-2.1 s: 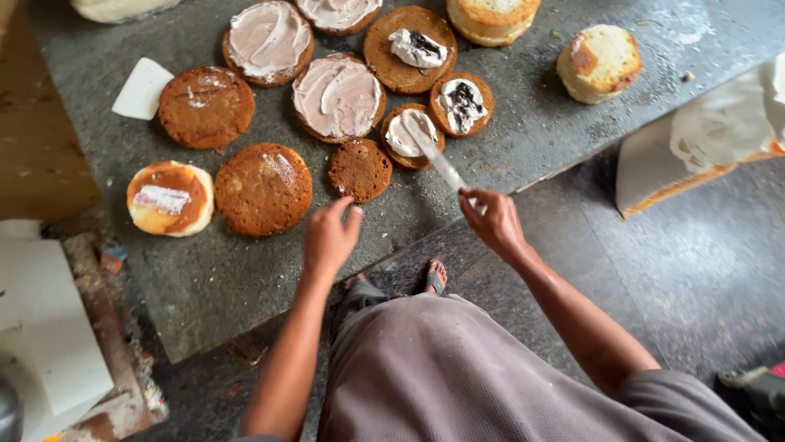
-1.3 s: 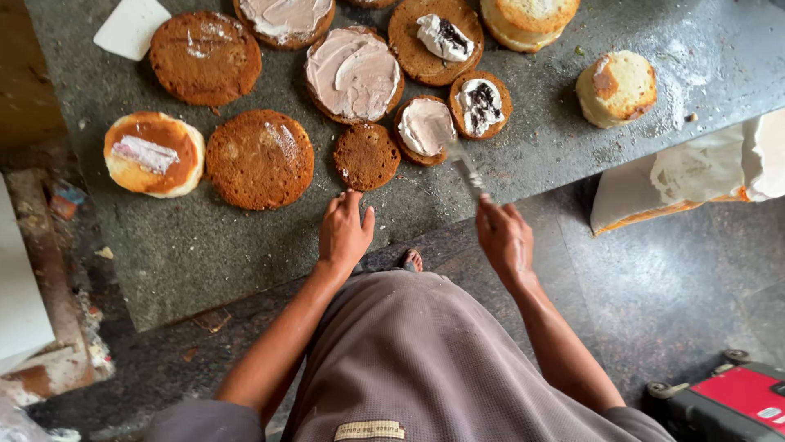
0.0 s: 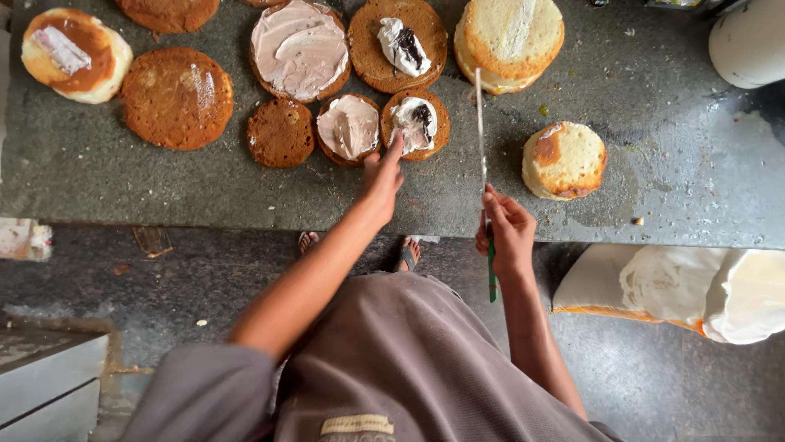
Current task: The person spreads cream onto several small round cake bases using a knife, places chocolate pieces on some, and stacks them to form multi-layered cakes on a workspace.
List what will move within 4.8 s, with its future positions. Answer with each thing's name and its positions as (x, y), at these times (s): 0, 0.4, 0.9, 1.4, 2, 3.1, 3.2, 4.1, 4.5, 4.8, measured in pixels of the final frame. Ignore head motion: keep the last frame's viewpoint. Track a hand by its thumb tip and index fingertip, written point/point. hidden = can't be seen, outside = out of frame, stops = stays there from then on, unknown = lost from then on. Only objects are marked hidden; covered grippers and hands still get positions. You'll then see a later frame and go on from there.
long knife with green handle: (485, 182) (474, 187) (455, 183) (466, 170) (478, 164) (452, 175) (435, 175) (452, 174) (447, 169) (400, 129)
left hand: (401, 135)/(393, 157) (417, 139)/(417, 164) (349, 196)/(331, 177) (357, 210)/(333, 199) (357, 204)/(330, 200) (350, 192)/(328, 180) (350, 194)/(327, 182) (350, 198)/(327, 189) (345, 196)/(327, 184) (326, 201)/(323, 192)
right hand: (487, 197)/(480, 205) (481, 214)/(482, 204) (463, 198)/(467, 194) (472, 190)/(475, 181) (476, 196)/(475, 195) (453, 202)/(459, 193) (438, 197)/(442, 186) (460, 190)/(462, 184) (447, 184)/(443, 187) (400, 132)/(400, 140)

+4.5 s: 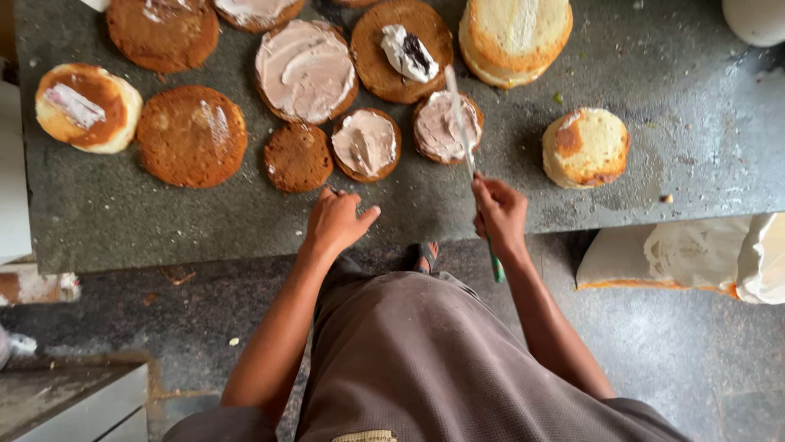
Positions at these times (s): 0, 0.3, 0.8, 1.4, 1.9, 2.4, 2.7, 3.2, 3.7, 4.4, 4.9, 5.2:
long knife with green handle: (472, 169) (419, 137) (447, 106) (408, 115) (407, 121) (408, 136) (394, 111) (400, 100) (408, 117) (412, 125) (406, 140) (392, 107)
left hand: (375, 210)/(355, 201) (361, 218)/(354, 210) (275, 190)/(266, 175) (284, 210)/(266, 184) (284, 209)/(263, 182) (285, 218)/(264, 197) (283, 220)/(270, 188) (285, 215)/(267, 193) (288, 211)/(259, 186) (292, 215)/(267, 192) stops
right hand: (474, 184)/(470, 187) (420, 141)/(420, 147) (443, 134)/(451, 127) (410, 140)/(418, 130) (409, 144)/(409, 138) (407, 152)/(413, 151) (390, 124)/(396, 123) (396, 127)/(400, 115) (410, 145)/(414, 134) (416, 144)/(423, 134) (409, 158)/(417, 156) (390, 117)/(397, 113)

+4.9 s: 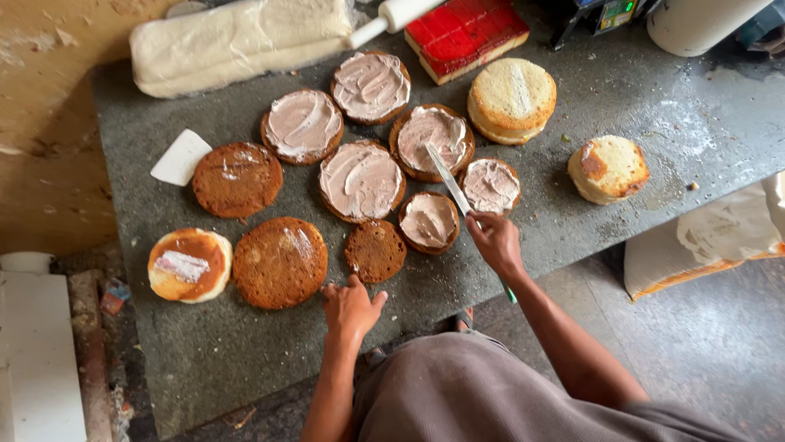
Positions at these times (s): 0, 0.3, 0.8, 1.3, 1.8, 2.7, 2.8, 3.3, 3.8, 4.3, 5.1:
long knife with green handle: (464, 205) (445, 182) (442, 181) (488, 191) (462, 202) (450, 202) (468, 197) (470, 188) (451, 203) (462, 219) (469, 204)
right hand: (472, 219)/(475, 215) (448, 190)/(449, 186) (446, 192)/(446, 193) (492, 208)/(493, 200) (469, 220)/(468, 212) (459, 218)/(459, 208) (480, 218)/(483, 214) (476, 204)/(474, 201) (456, 218)/(455, 210) (465, 230)/(467, 227) (477, 224)/(474, 216)

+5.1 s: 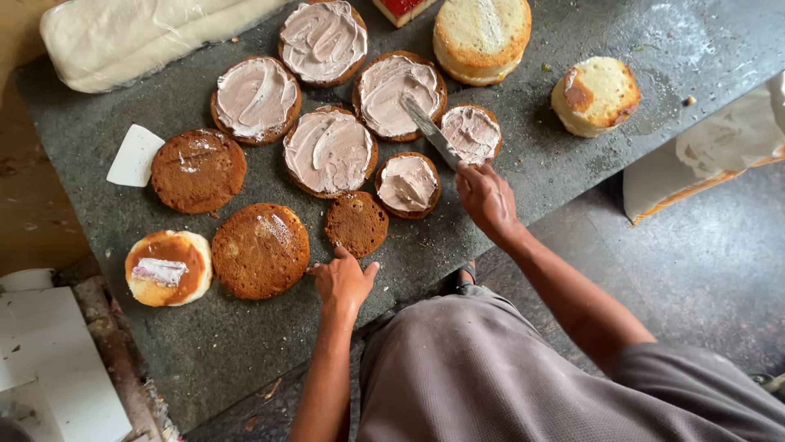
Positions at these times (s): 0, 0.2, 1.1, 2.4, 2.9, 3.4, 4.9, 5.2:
long knife with green handle: (448, 153) (455, 174) (457, 154) (449, 150) (466, 174) (421, 91) (416, 153) (527, 133)
left hand: (375, 264)/(337, 254) (383, 266)/(340, 249) (388, 263)/(346, 240) (384, 274)/(336, 251) (384, 274)/(345, 258) (435, 226)/(405, 204) (389, 217)/(392, 243) (306, 187)/(306, 199)
right hand: (458, 175)/(455, 166) (464, 188)/(460, 179) (453, 165)/(460, 155) (459, 165)/(456, 157) (471, 194)/(474, 184) (428, 129)/(431, 100) (412, 155)/(409, 156) (513, 134)/(515, 131)

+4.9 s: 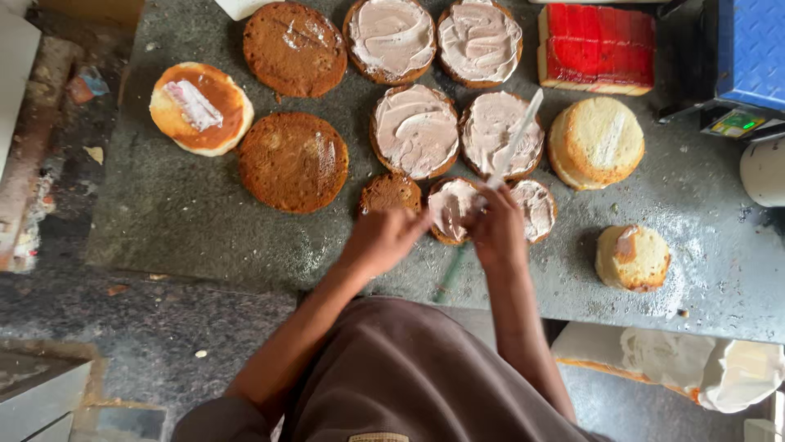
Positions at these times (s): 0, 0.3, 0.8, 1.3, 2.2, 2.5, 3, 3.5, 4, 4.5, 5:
long knife with green handle: (493, 187) (581, 246) (570, 279) (568, 270) (574, 275) (569, 283) (547, 289) (566, 280) (564, 283) (557, 277) (572, 268)
large frosted cake layer: (416, 130) (416, 130) (418, 124) (420, 128) (418, 117) (402, 105) (525, 121) (532, 122) (511, 125) stops
left hand: (429, 217)/(408, 236) (372, 126)/(358, 132) (399, 95)/(381, 112) (381, 95)/(414, 98) (375, 103)/(405, 98) (330, 85)/(392, 80) (479, 69)/(527, 84) (502, 64)/(523, 78) (485, 99)/(459, 93) (290, 130)/(254, 112) (285, 177)/(278, 175)
right hand: (489, 185)/(486, 183) (570, 237)/(572, 235) (564, 273)/(566, 270) (563, 265)/(566, 265) (569, 273)/(570, 273) (561, 281)/(565, 280) (543, 285)/(548, 284) (558, 281)/(555, 287) (553, 286)/(555, 289) (548, 277)/(556, 277) (560, 265)/(578, 266)

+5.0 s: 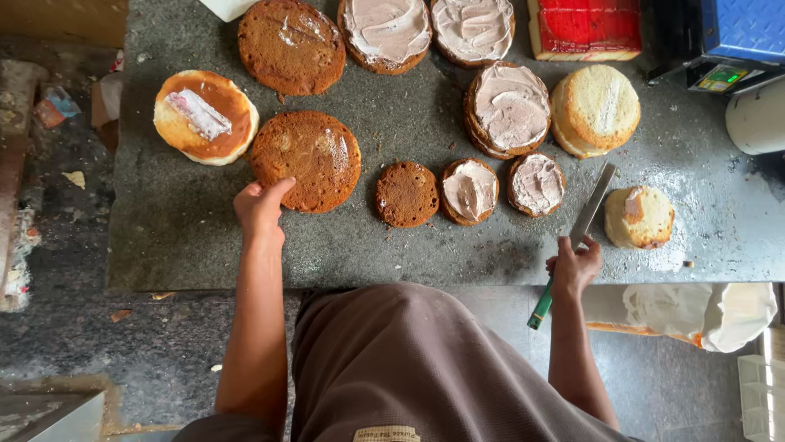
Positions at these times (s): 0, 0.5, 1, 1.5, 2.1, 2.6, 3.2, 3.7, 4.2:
long knife with green handle: (574, 241) (552, 256) stops
large plain brown cake layer: (305, 161) (298, 158) (289, 153) (278, 144) (374, 144) (508, 132) (538, 102) (516, 103) (519, 99)
left hand: (289, 181)/(280, 180) (285, 164)/(258, 168) (289, 164)/(243, 152) (254, 147)/(264, 130) (296, 113)/(345, 102) (448, 76)/(492, 100) (476, 50)/(506, 70) (482, 87)/(458, 65) (478, 91)/(465, 71)
right hand: (563, 239)/(579, 238) (514, 189)/(528, 180) (311, 125)/(321, 113) (289, 112)/(312, 127) (419, 133)/(400, 123) (537, 146)/(542, 120) (549, 112)/(555, 88) (536, 113)/(550, 102) (506, 107)/(533, 88)

